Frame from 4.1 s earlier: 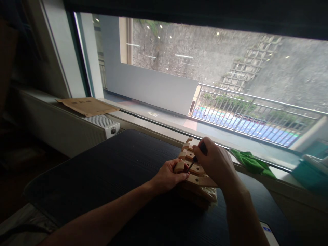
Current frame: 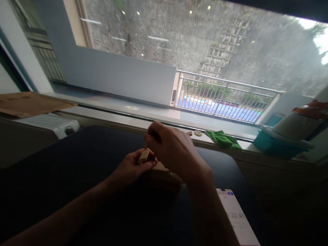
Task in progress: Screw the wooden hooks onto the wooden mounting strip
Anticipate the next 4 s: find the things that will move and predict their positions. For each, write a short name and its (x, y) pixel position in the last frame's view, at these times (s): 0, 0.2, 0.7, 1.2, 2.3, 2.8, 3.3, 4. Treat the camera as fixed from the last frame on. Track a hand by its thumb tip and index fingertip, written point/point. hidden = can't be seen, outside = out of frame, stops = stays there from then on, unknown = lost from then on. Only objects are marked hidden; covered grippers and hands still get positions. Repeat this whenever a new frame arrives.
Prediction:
black-handled screwdriver: (155, 139) (159, 140) (157, 141) (161, 140) (165, 144) (166, 143) (161, 142) (163, 141)
right hand: (149, 137)/(151, 140) (151, 136)/(158, 139) (154, 136)/(155, 140) (157, 133)/(163, 137) (163, 137)/(166, 139) (163, 135)/(168, 140) (157, 136)/(160, 138) (160, 132)/(166, 139)

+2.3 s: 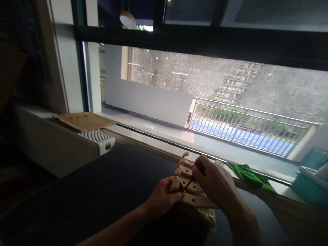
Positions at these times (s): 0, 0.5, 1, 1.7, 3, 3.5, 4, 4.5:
black-handled screwdriver: (196, 174) (197, 173) (193, 172) (194, 170) (193, 173) (195, 172) (188, 174) (189, 174)
right hand: (195, 167)/(197, 169) (195, 165)/(199, 170) (190, 165)/(192, 167) (192, 162)/(197, 168) (191, 165)/(192, 167) (193, 164)/(198, 171) (187, 171)/(190, 174) (193, 174)/(194, 179)

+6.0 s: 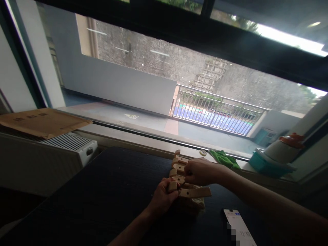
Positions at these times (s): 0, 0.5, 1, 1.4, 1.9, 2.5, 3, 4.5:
right hand: (187, 178)/(191, 180) (189, 178)/(189, 180) (191, 179)/(191, 182) (185, 177)/(190, 180) (187, 182)/(188, 183) (190, 181)/(189, 185) (184, 183)/(187, 182) (189, 185)/(187, 182)

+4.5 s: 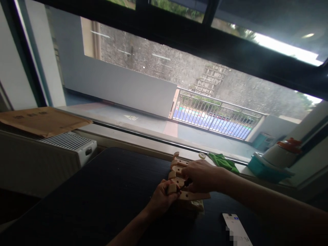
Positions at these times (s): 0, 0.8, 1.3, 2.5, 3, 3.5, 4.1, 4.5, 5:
right hand: (188, 187)/(187, 183) (185, 189)/(189, 185) (184, 188)/(189, 182) (185, 181)/(187, 182) (185, 186)/(187, 182) (189, 185)/(183, 183) (184, 183)/(186, 185) (186, 187)/(183, 184) (187, 185)/(185, 186)

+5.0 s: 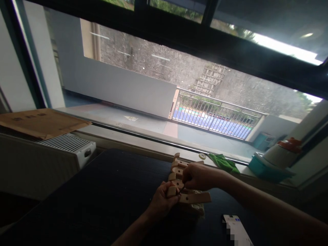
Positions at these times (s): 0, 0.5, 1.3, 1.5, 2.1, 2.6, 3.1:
right hand: (187, 188)/(186, 188) (189, 184)/(190, 187) (188, 188)/(190, 191) (183, 188)/(185, 186) (251, 236)/(232, 226) outside (248, 201)/(234, 196)

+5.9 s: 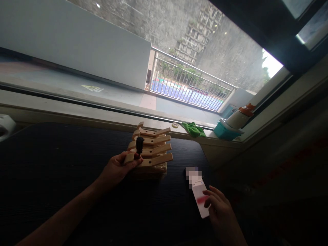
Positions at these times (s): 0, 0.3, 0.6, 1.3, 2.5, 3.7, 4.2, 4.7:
black-handled screwdriver: (139, 147) (140, 146) (140, 146) (141, 146) (136, 155) (138, 156) (137, 155) (135, 156)
left hand: (145, 161)/(140, 158) (143, 161)/(140, 159) (144, 160)/(140, 158) (140, 162)/(138, 160) (136, 166)/(139, 159) stops
right hand: (215, 208)/(206, 208) (214, 212)/(206, 214) (215, 214)/(206, 215) (148, 145)/(138, 143) (139, 158)/(144, 159) (140, 161)/(142, 156) (134, 156)/(143, 152) (133, 155)/(139, 156)

